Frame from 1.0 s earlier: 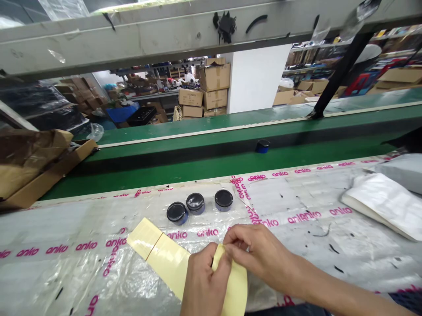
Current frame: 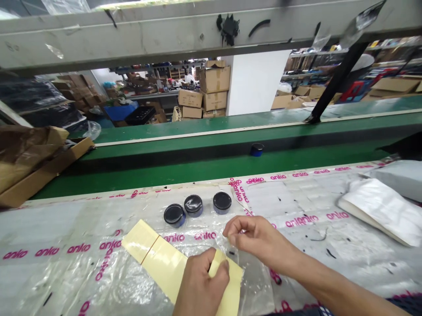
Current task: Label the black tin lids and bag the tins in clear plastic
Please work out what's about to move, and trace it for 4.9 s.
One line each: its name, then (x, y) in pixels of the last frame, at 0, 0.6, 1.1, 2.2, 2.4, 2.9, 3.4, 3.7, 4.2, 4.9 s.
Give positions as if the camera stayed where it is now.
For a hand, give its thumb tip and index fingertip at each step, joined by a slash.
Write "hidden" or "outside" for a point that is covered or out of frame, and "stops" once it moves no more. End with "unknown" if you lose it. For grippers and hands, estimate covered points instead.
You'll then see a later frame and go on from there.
yellow label backing sheet: (229, 286) (228, 256) (231, 244) (230, 246) (231, 247) (233, 250) (235, 248) (229, 249) stops
left hand: (224, 259)/(219, 278) (223, 238)/(225, 238) (226, 224)/(227, 230) (226, 227)/(227, 231) (226, 227)/(229, 229) (229, 233)/(229, 239) (229, 230)/(231, 235) (224, 238)/(224, 238) (223, 236)/(224, 236) (225, 235)/(226, 235)
right hand: (233, 241)/(233, 244) (236, 201)/(239, 207) (231, 189)/(232, 195) (224, 210)/(227, 178) (227, 209)/(224, 175) (234, 212)/(230, 178) (242, 202)/(243, 203) (238, 200)/(234, 203) (233, 197)/(226, 201) (231, 198)/(228, 204)

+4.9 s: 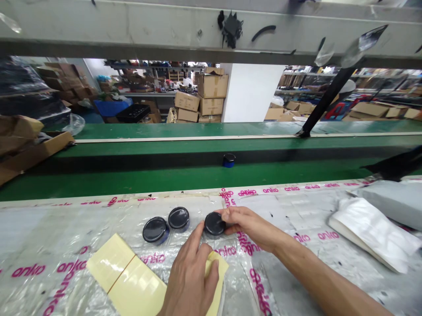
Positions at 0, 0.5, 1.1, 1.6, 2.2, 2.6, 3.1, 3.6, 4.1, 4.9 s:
yellow label backing sheet: (218, 279) (210, 278) (212, 283) (210, 286) (215, 298) (215, 299) (213, 290) (215, 279) stops
left hand: (212, 259)/(213, 259) (204, 253)/(206, 246) (208, 242)/(210, 245) (207, 250)/(206, 260) (205, 269)/(211, 275) (209, 272)/(216, 274) (219, 267)/(216, 262) (211, 246)/(207, 225) (211, 238)/(212, 215) (213, 238)/(208, 214)
right hand: (222, 216)/(217, 222) (227, 214)/(228, 219) (222, 243)/(210, 239) (218, 245)/(210, 238) (227, 264)/(219, 273) (230, 267)/(224, 275) (231, 258)/(229, 265) (228, 221)/(234, 232) (220, 219)/(221, 224) (214, 222)/(224, 228)

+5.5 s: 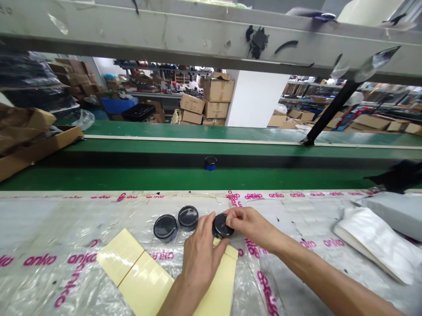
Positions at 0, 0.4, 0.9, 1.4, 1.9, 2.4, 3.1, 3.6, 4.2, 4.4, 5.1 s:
yellow label backing sheet: (223, 281) (223, 281) (223, 281) (223, 281) (223, 281) (223, 281) (228, 266) (221, 256) (226, 286) (225, 295) (234, 290)
blue tin with black lid: (223, 226) (223, 226) (223, 225) (222, 225) (222, 225) (222, 226) (246, 209) stops
blue tin with black lid: (210, 163) (210, 163) (210, 163) (210, 163) (210, 163) (210, 163) (210, 163) (190, 158) (213, 214) (220, 216) (219, 213)
left hand: (222, 238)/(215, 214) (221, 238)/(214, 213) (220, 237)/(216, 214) (221, 236)/(216, 214) (221, 237)/(216, 214) (219, 238)/(214, 214) (218, 262)/(223, 239) (219, 266)/(219, 254) (226, 261)/(216, 269) (225, 265)/(214, 274) (227, 262)/(223, 260)
right hand: (226, 222)/(230, 227) (227, 222)/(230, 227) (229, 223)/(228, 227) (231, 222)/(227, 225) (227, 213)/(229, 217) (224, 221)/(223, 212) (242, 193)/(246, 180) (187, 167)/(187, 160) (221, 218)/(202, 203) (225, 221)/(215, 206) (236, 249)/(232, 248)

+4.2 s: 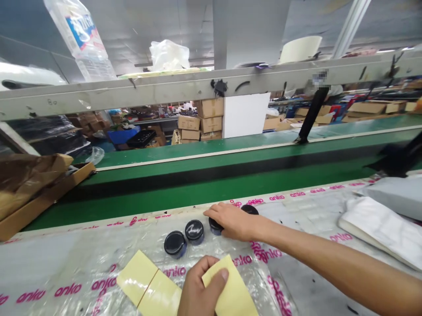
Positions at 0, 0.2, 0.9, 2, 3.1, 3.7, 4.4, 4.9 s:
yellow label backing sheet: (232, 288) (231, 296) (237, 290) (239, 292) (238, 293) (246, 298) (243, 300) (246, 305)
left hand: (230, 265)/(224, 276) (229, 268)/(223, 281) (230, 265)/(229, 266) (229, 265)/(221, 278) (239, 264)/(230, 257) (243, 265)/(234, 263) (236, 260)/(234, 271) (239, 262)/(239, 281)
right hand: (227, 228)/(207, 216) (227, 229)/(216, 217) (237, 253)/(237, 254) (229, 256)/(235, 279) (241, 266)/(243, 275) (243, 259)/(241, 270) (245, 268)/(239, 266) (244, 269)/(238, 275)

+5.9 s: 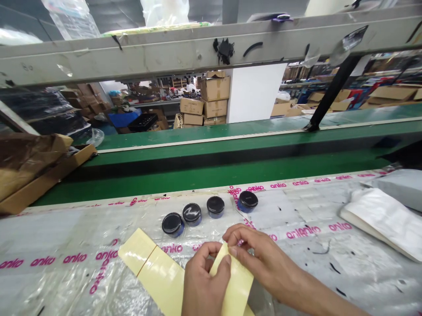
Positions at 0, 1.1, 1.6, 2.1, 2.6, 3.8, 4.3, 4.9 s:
yellow label backing sheet: (234, 281) (225, 251) stops
left hand: (232, 252)/(229, 255) (218, 226)/(205, 211) (221, 217)/(212, 210) (222, 220)/(213, 205) stops
right hand: (234, 247)/(233, 254) (215, 199)/(223, 205) (214, 201)/(220, 207) (214, 204)/(220, 208) (215, 207)/(222, 210) (220, 207)/(221, 209) (221, 207)/(220, 210) (221, 203)/(221, 200)

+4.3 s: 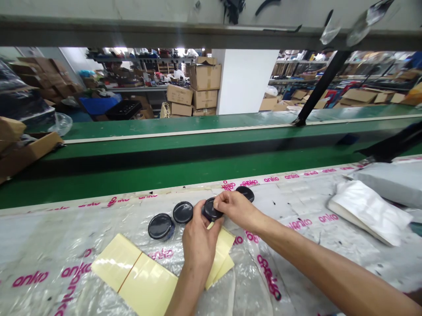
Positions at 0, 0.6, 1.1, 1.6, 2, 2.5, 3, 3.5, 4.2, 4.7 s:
yellow label backing sheet: (222, 255) (222, 255) (222, 255) (222, 255) (221, 256) (214, 278) (207, 289) (204, 293) stops
blue tin with black lid: (213, 209) (213, 209) (212, 209) (215, 203) (221, 202) stops
left hand: (219, 217)/(207, 203) (218, 217)/(207, 203) (216, 219)/(206, 202) (215, 221)/(198, 200) (210, 218)/(204, 213) (203, 235)/(200, 230) (201, 255)/(194, 236) (200, 262)/(192, 238) (199, 265)/(198, 248) (196, 262)/(194, 244)
right hand: (216, 206)/(215, 209) (215, 201)/(216, 198) (210, 208)/(211, 200) (217, 212)/(214, 193) (229, 211)/(225, 203) (216, 246)/(197, 242) (208, 254)/(192, 255) (203, 259)/(189, 262) (207, 258)/(199, 262) (209, 258)/(193, 261)

